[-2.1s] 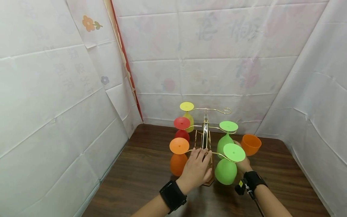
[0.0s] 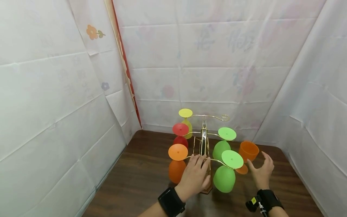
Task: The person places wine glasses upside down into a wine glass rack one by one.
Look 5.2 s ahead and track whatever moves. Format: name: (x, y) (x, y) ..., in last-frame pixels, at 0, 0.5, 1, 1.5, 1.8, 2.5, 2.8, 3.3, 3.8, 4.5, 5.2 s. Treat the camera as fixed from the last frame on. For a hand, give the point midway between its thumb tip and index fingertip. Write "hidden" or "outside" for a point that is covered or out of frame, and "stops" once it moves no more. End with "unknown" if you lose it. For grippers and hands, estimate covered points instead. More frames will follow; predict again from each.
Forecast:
orange plastic wine glass: (247, 154) (247, 154) (247, 154) (247, 153) (247, 153) (247, 153) (250, 152) (252, 160) (254, 170) (251, 188) (247, 198)
right hand: (251, 157) (252, 163) (247, 162) (246, 154) (247, 153) (247, 151) (250, 151) (254, 158) (256, 168) (254, 187) (250, 197)

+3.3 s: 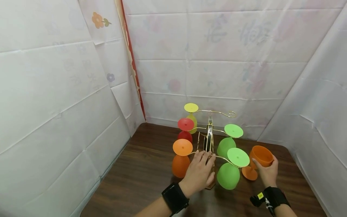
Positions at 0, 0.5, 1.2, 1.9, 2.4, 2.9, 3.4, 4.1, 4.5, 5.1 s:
orange plastic wine glass: (259, 160) (260, 170) (257, 188) (253, 198) (240, 195) (222, 189) (209, 183) (203, 185) (204, 188) (211, 202)
left hand: (210, 165) (210, 165) (210, 164) (209, 163) (206, 169) (202, 178) (195, 178) (198, 182) (200, 188) (212, 213)
right hand: (260, 157) (262, 167) (259, 187) (254, 197) (241, 193) (221, 186) (209, 180) (202, 182) (214, 180) (209, 189)

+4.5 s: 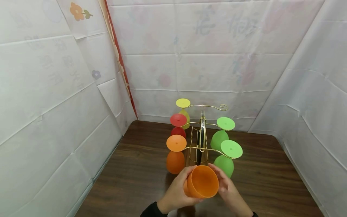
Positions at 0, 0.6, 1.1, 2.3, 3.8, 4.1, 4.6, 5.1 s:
orange plastic wine glass: (201, 183) (208, 197) (208, 198) (207, 181) (269, 155) (266, 143) (254, 126) (244, 117)
left hand: (196, 184) (209, 208) (211, 210) (198, 184) (208, 157) stops
right hand: (209, 174) (205, 184) (205, 186) (209, 181) (265, 160) (263, 149) (251, 131) (242, 121)

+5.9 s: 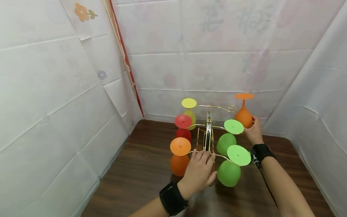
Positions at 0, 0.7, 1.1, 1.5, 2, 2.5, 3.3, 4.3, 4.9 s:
orange plastic wine glass: hidden (236, 115) (231, 116) (229, 117) (234, 119) (237, 121) (236, 119) (228, 120) hidden

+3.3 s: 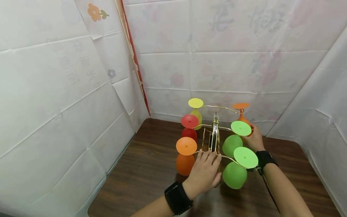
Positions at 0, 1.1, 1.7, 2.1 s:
orange plastic wine glass: (243, 121) (235, 121) hidden hidden
right hand: (241, 129) (230, 126) unknown

